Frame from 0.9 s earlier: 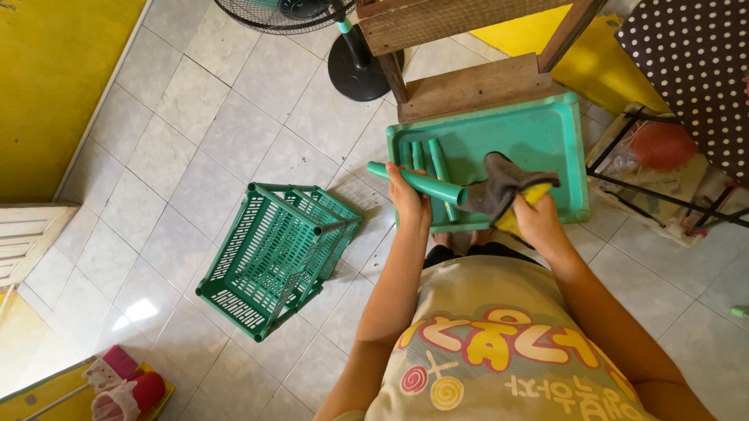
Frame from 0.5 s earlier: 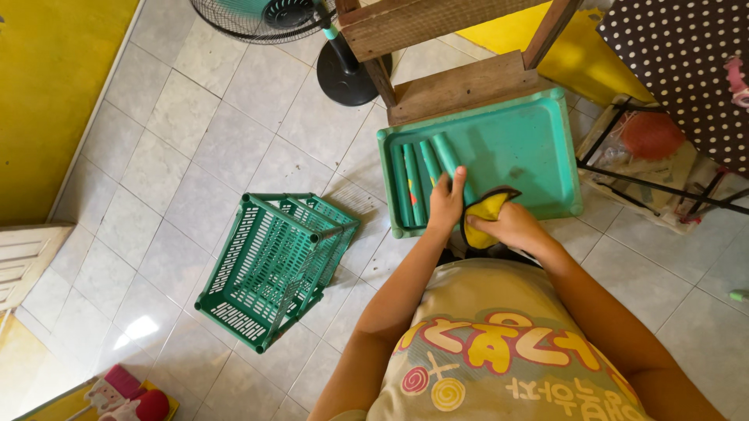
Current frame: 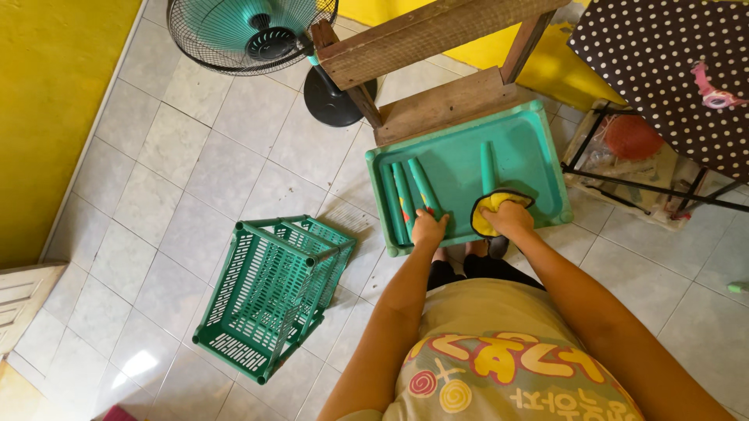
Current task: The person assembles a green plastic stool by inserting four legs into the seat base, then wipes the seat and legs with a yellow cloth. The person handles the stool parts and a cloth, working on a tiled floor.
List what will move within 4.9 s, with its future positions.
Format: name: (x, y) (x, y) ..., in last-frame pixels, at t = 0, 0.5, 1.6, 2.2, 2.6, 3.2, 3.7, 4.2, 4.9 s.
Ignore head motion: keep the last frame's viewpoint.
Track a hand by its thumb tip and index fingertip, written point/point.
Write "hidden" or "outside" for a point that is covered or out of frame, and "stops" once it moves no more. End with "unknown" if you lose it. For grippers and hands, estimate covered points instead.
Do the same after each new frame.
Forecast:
yellow and gray cloth: (497, 210) (505, 206) (506, 197) (451, 176) (463, 150) (449, 188) (461, 187) (457, 207) (468, 211)
green plastic stool leg: (487, 173) (491, 168) (441, 177) stops
green plastic stool leg: (425, 193) (424, 195) (435, 181) (461, 193) (457, 203) (448, 203) (419, 217) (413, 202) (408, 196)
left hand: (448, 215)/(423, 214) (447, 220)/(431, 225) (451, 208)/(441, 208) (466, 227)/(450, 217) (454, 233)/(455, 236) (447, 237)/(454, 243) (420, 219)/(426, 214) (418, 202)/(421, 185) (407, 186)/(418, 185)
right hand: (480, 210)/(498, 221) (488, 195)/(509, 212) (513, 206)/(507, 189) (456, 167)/(453, 163) (466, 145)/(464, 141) (441, 190)/(443, 183) (464, 195)/(445, 201) (445, 230)/(433, 219) (459, 208)/(448, 204)

